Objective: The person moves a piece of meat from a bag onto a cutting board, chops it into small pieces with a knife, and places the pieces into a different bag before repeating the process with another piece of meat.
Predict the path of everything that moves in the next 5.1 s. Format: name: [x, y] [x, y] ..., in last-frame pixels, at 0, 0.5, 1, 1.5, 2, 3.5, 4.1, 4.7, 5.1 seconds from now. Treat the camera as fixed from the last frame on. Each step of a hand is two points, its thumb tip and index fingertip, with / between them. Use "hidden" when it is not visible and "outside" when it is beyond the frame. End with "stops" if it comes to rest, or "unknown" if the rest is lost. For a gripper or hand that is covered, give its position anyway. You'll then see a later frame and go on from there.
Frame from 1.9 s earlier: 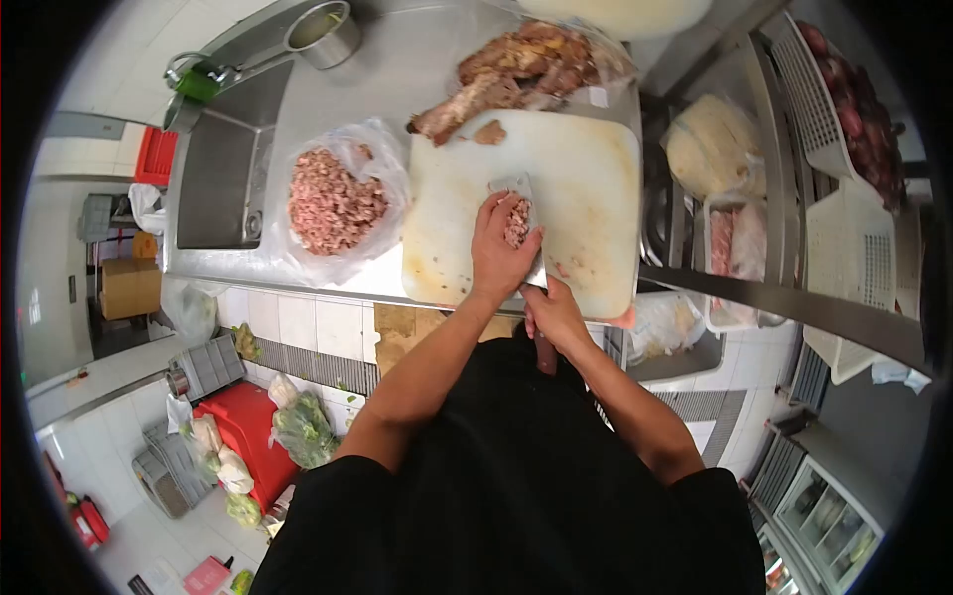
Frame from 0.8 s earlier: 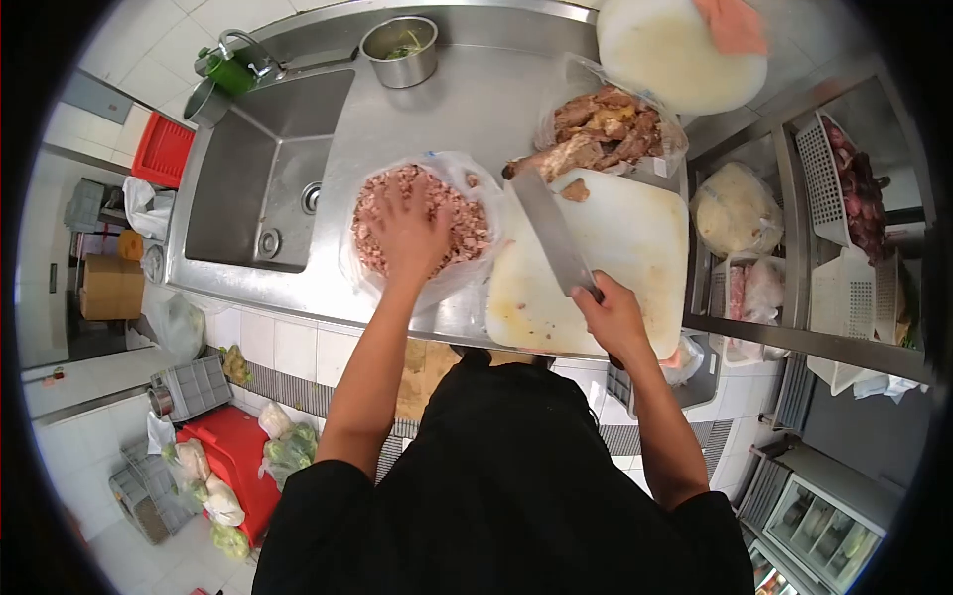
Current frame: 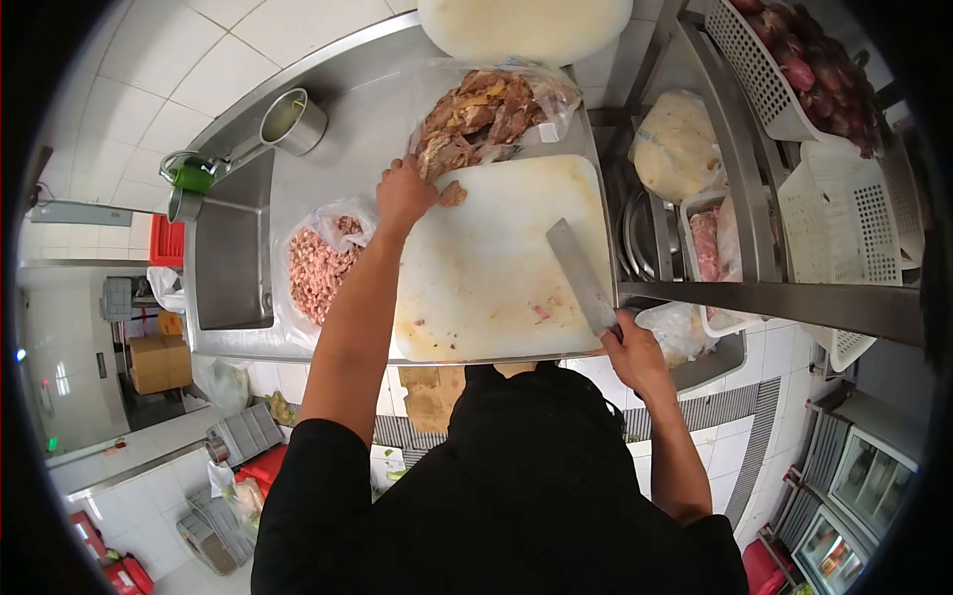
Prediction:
steel cleaver: [585, 286] [579, 280] [571, 319] [581, 303] [584, 301] [596, 294] [583, 302] [558, 311] [561, 314]
long piece of cooked meat: [435, 158] [509, 303] [494, 301] stops
left hand: [426, 182]/[412, 154] [488, 317]/[507, 284] [529, 311]/[531, 297] [528, 309]/[528, 296] [444, 280]/[451, 266] [379, 381]/[377, 373] [506, 320]/[513, 307] [527, 308]/[529, 293] [525, 307]/[528, 292]
right hand: [605, 328]/[612, 314] [594, 322]/[606, 314] [609, 357]/[616, 348] [612, 346]/[624, 344] [610, 345]/[620, 338] [615, 339]/[621, 330] [611, 343]/[625, 338] [593, 349]/[606, 342] [599, 358]/[611, 355]

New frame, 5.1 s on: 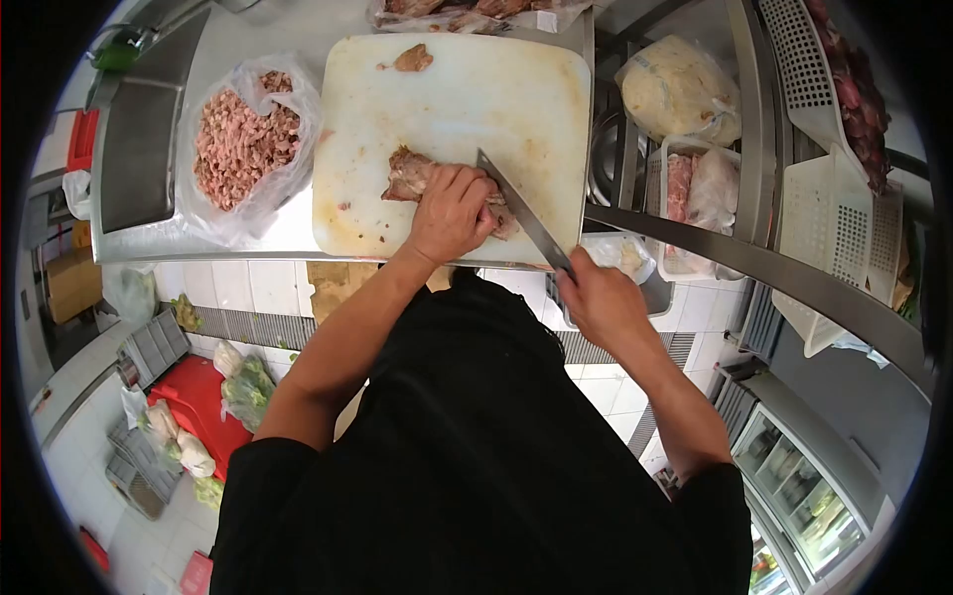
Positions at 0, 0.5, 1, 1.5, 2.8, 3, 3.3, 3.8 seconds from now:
steel cleaver: [529, 217] [542, 236] [516, 218] [535, 233] [521, 228] [491, 197] [490, 202] [473, 185]
left hand: [482, 202]/[490, 184] [479, 201]/[484, 184] [481, 201]/[487, 187] [474, 210]/[482, 191] [469, 207]/[473, 185] [469, 209]/[473, 188] [468, 206]/[468, 185] [468, 209]/[461, 183]
right hand: [567, 277]/[579, 276] [581, 288]/[596, 286] [549, 267]/[561, 267] [576, 291]/[589, 288] [562, 288]/[577, 286] [532, 254]/[550, 251] [534, 263]/[547, 259] [511, 239]/[525, 239]

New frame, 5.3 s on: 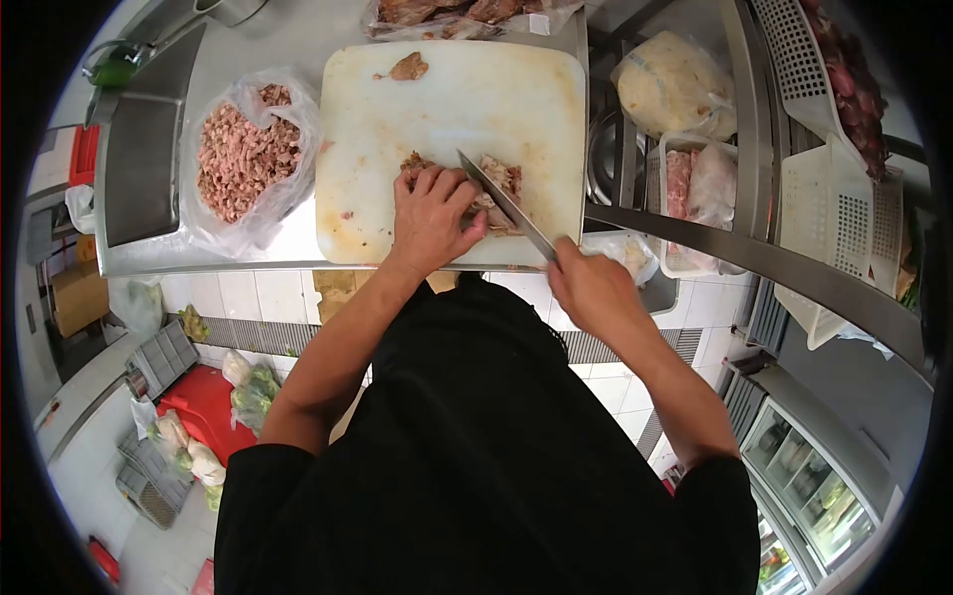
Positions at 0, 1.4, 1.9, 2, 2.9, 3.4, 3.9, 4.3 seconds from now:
steel cleaver: [512, 211] [463, 169] [486, 192] [490, 198] [509, 215] [506, 225] [455, 163] [514, 228]
left hand: [479, 207]/[476, 187] [474, 211]/[470, 191] [475, 207]/[470, 186] [474, 210]/[470, 189] [468, 211]/[465, 190] [469, 210]/[462, 191] [471, 211]/[465, 191] [462, 206]/[455, 185]
right hand: [555, 264]/[564, 256] [505, 219]/[513, 207] [529, 241]/[540, 235] [538, 249]/[548, 242] [558, 272]/[572, 264] [552, 280]/[566, 275] [496, 209]/[508, 197] [555, 280]/[571, 278]

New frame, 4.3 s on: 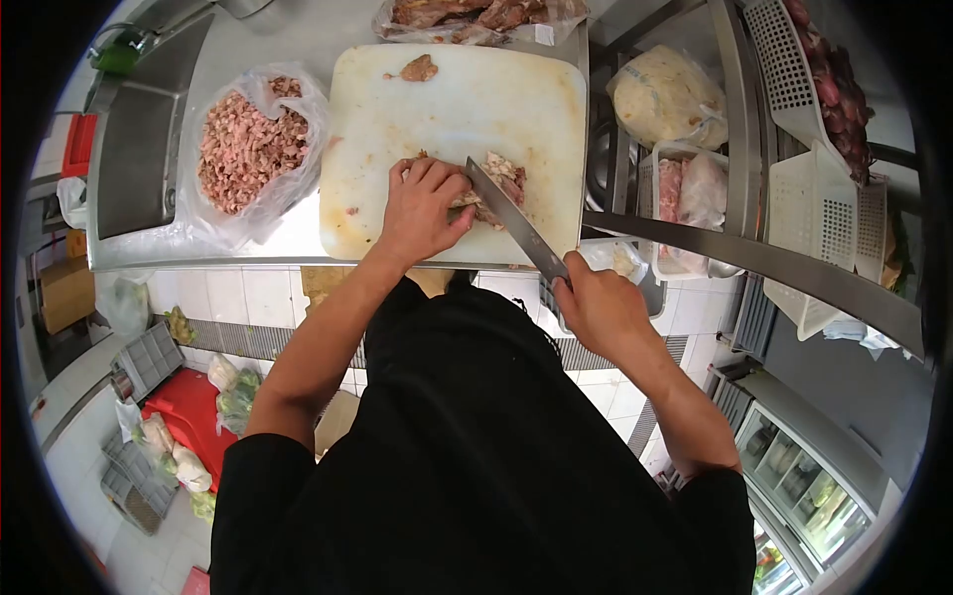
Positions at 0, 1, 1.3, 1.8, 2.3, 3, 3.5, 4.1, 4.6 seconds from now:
steel cleaver: [521, 226] [453, 165] [491, 170] [486, 196] [463, 174] [480, 181] [446, 132] [439, 122] [435, 123]
long piece of cooked meat: [447, 187] [444, 193] [461, 195] [459, 193] [457, 188] [452, 198] [452, 206] stops
left hand: [468, 205]/[464, 184] [457, 214]/[449, 174] [446, 214]/[452, 164] [450, 182]/[448, 165] [449, 183]/[445, 164] [433, 160]/[433, 139] [439, 162]/[442, 150] stops
right hand: [561, 275]/[575, 274] [494, 213]/[504, 196] [528, 224]/[538, 215] [528, 248]/[534, 241] [498, 235]/[505, 219] [510, 230]/[521, 222] [473, 181]/[480, 157] [471, 170]/[477, 147] [461, 166]/[469, 150]

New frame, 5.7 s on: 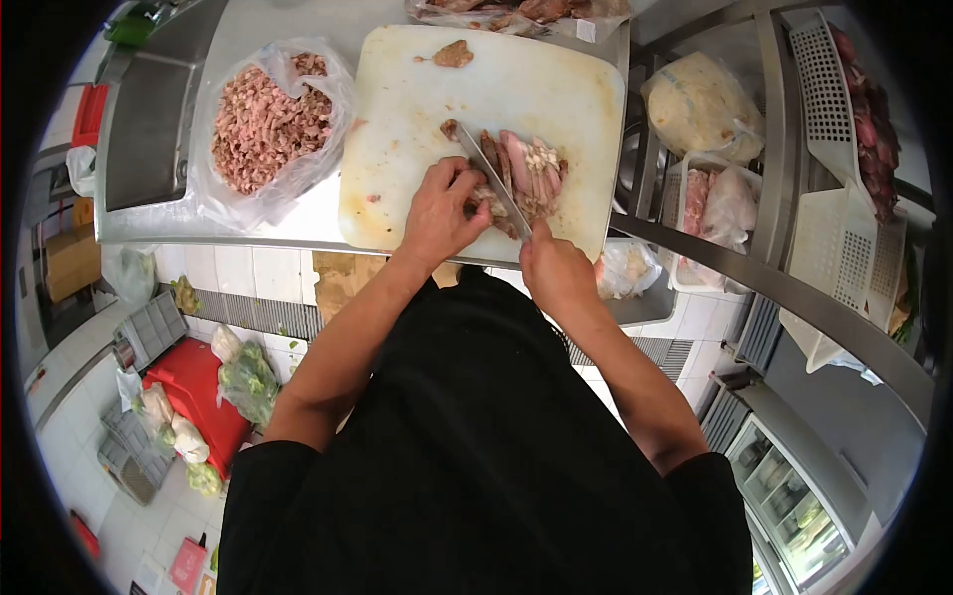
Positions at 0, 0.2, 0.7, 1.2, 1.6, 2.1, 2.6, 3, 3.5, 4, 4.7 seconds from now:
steel cleaver: [497, 186] [485, 164] [509, 210] [482, 168] [505, 173] [503, 208] [464, 146] [479, 179] [447, 138] [505, 206] [474, 151]
right hand: [531, 245]/[539, 240] [518, 218]/[529, 207] [542, 264]/[552, 255] [520, 224]/[528, 220] [539, 225]/[546, 219] [543, 258]/[554, 254] [504, 196]/[515, 186] [520, 229]/[529, 224] [482, 188]/[492, 176] [542, 258]/[554, 251] [512, 201]/[519, 196]

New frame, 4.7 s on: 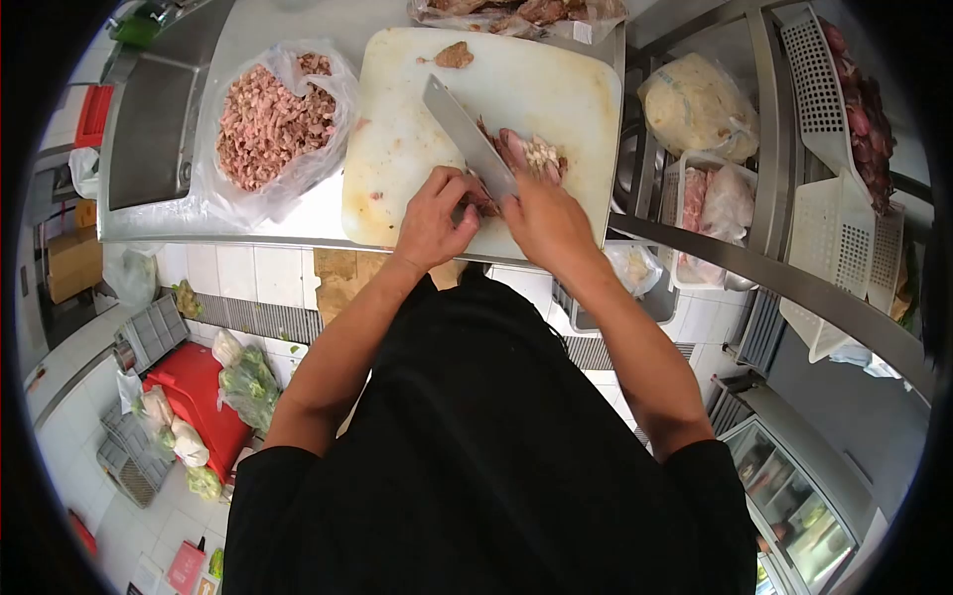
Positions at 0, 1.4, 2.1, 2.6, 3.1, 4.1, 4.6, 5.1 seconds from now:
steel cleaver: [475, 147] [487, 186] [475, 149] [507, 203] [529, 212] [494, 213] [466, 180] [456, 157]
left hand: [468, 205]/[476, 187] [468, 201]/[470, 185] [463, 202]/[467, 182] [462, 201]/[466, 184] [461, 203]/[468, 187] [461, 197]/[460, 183] [462, 199]/[459, 185] [459, 217]/[460, 204]
right hand: [512, 195]/[519, 191] [520, 231]/[531, 226] [507, 196]/[514, 191] [543, 251]/[555, 251] [561, 263]/[572, 265] [533, 264]/[544, 264] [505, 228]/[513, 226] [492, 208]/[502, 204]

